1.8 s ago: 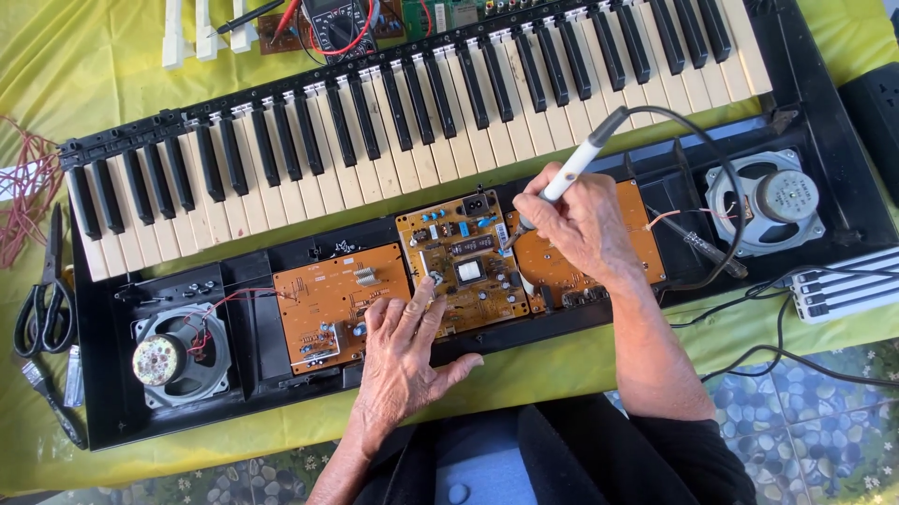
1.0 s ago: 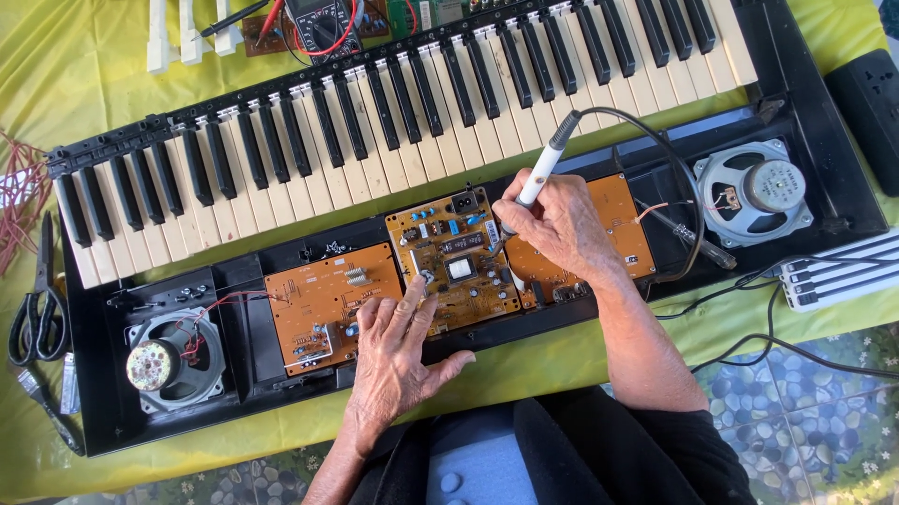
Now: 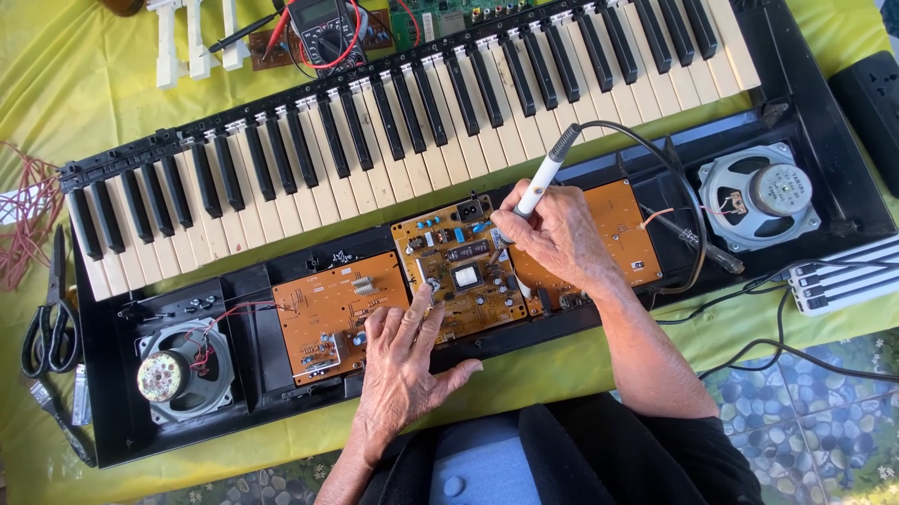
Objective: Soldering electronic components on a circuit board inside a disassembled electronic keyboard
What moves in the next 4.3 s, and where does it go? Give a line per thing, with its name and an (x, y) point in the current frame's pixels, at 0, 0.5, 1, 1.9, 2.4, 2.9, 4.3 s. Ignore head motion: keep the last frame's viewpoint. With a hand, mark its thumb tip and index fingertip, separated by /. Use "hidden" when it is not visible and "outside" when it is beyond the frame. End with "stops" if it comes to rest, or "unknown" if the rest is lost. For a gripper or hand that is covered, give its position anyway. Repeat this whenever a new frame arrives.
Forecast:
white soldering iron: (539, 184) (537, 187) (545, 190) (524, 236) (528, 229) (529, 228) (517, 250)
right hand: (495, 216)/(503, 223) (494, 219)/(504, 225) (499, 218)/(508, 228) (489, 256)/(505, 258) (496, 248)/(509, 248) (494, 248)/(508, 248) (484, 266)/(501, 266)

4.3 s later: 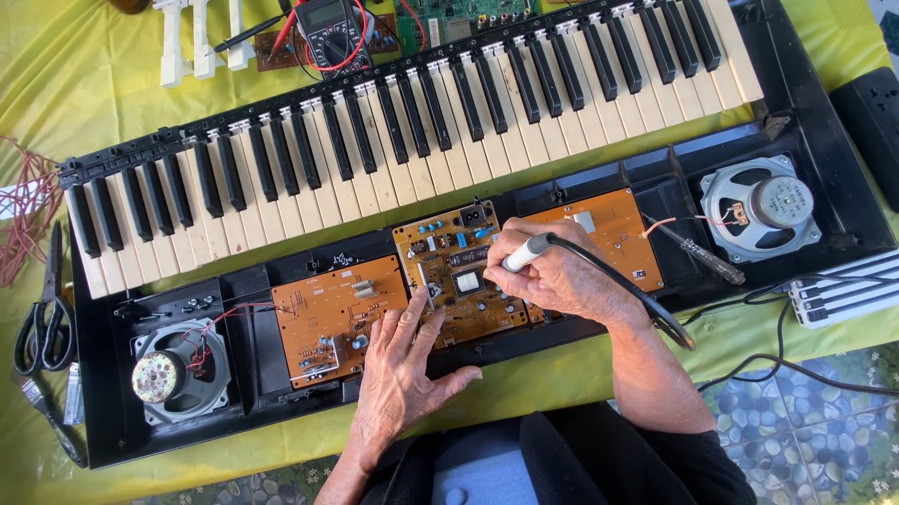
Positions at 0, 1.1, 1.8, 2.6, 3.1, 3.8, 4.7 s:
white soldering iron: (520, 257) (527, 253) (530, 251) (531, 251) (530, 262) (523, 269) (524, 286)
right hand: (487, 271)/(503, 272) (492, 272)/(510, 274) (496, 272)/(516, 275) (499, 275)/(514, 276) (504, 290)/(518, 292) (499, 301)/(515, 298) (500, 311)/(509, 306)

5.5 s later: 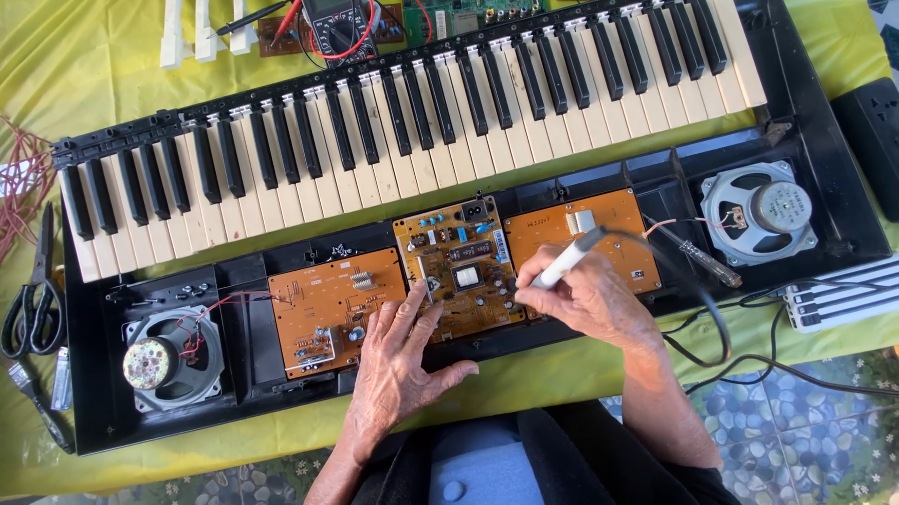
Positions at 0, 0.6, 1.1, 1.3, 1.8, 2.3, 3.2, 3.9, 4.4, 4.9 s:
white soldering iron: (562, 264) (577, 244) (576, 254) (577, 254) (571, 287) (581, 281) (565, 339) (569, 352) (571, 331) (577, 326)
right hand: (519, 297)/(526, 291) (528, 274)/(534, 274) (555, 279)/(534, 278) (539, 285)/(540, 275) (533, 305)/(539, 291) (537, 295)/(541, 281) (516, 322)/(515, 319) (514, 329)/(517, 318) (514, 314)/(517, 303) (515, 312)/(520, 300)

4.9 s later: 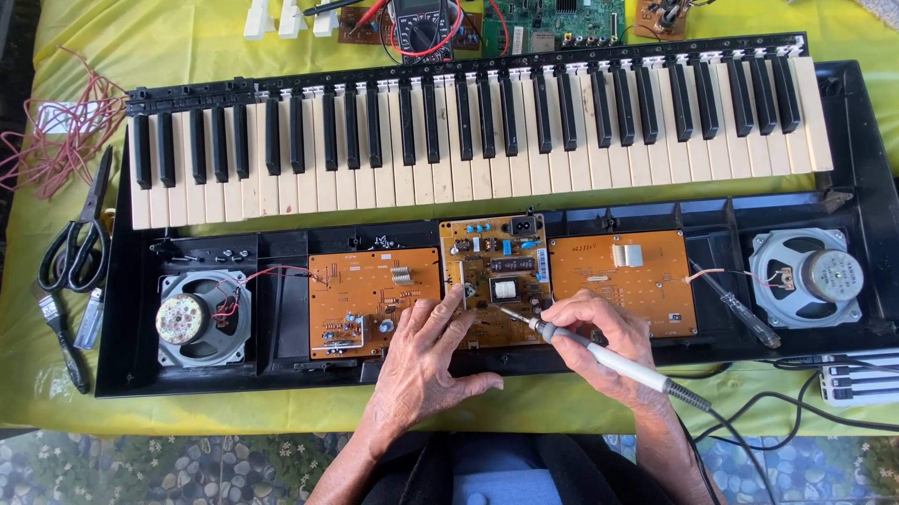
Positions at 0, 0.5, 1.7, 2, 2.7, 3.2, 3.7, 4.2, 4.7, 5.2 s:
white soldering iron: (614, 361) (598, 359) (597, 360) (595, 362) (591, 360) (592, 359) (592, 359) (593, 353) (584, 359) (569, 363)
right hand: (552, 335)/(559, 324) (539, 334)/(543, 325) (541, 334)/(543, 328) (540, 334)/(544, 329) (536, 334)/(540, 327) (537, 331)/(541, 325) (536, 333)/(543, 326) (538, 327)/(543, 324) (526, 335)/(532, 330) (508, 340)/(511, 329)

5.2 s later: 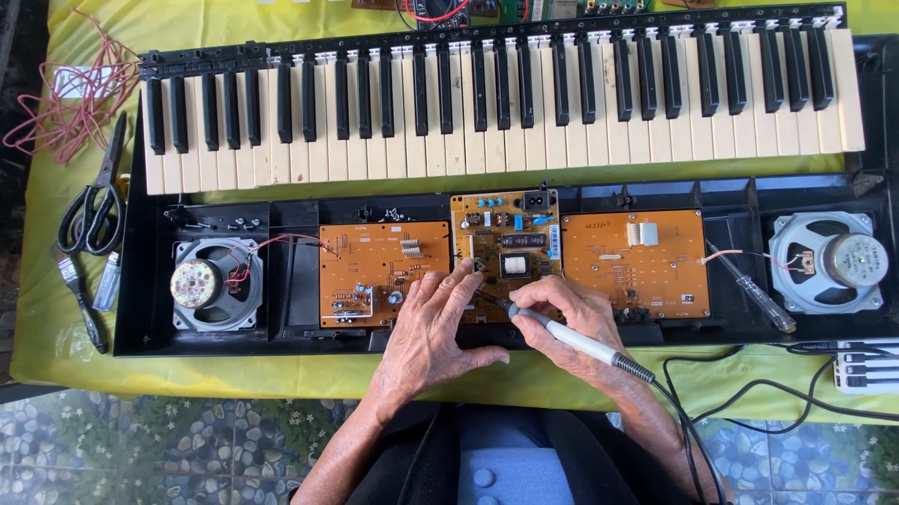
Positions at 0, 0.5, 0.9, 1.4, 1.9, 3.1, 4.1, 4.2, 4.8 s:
white soldering iron: (576, 339) (517, 320) (532, 294) (533, 299) (549, 311) (549, 304) (548, 305) (552, 309) (559, 305)
right hand: (516, 315)/(519, 304) (487, 317)/(483, 300) (496, 297)/(500, 283) (494, 303)/(499, 287) (503, 310)/(508, 292) (501, 299)/(510, 289) (503, 303)/(513, 293) (504, 303)/(514, 293) (513, 305)/(518, 288)

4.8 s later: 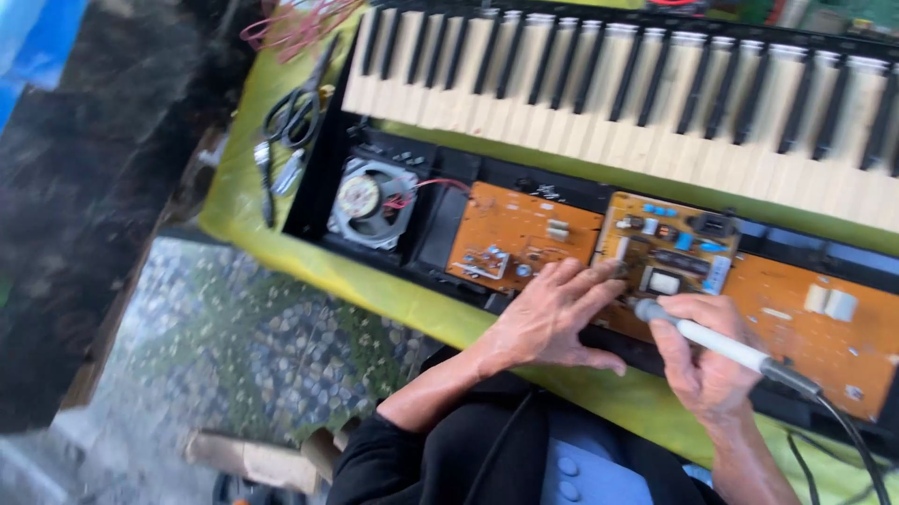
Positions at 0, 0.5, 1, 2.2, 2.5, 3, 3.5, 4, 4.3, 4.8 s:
white soldering iron: (714, 341) (704, 344) (703, 347) (722, 351) (711, 343) (700, 336) (696, 335) (706, 339) stops
left hand: (619, 372)/(618, 280) (612, 374)/(612, 284) (613, 375)/(613, 284) (628, 379)/(632, 285) (610, 343)/(613, 308) (588, 342)/(578, 324) (596, 337)/(599, 310) stops

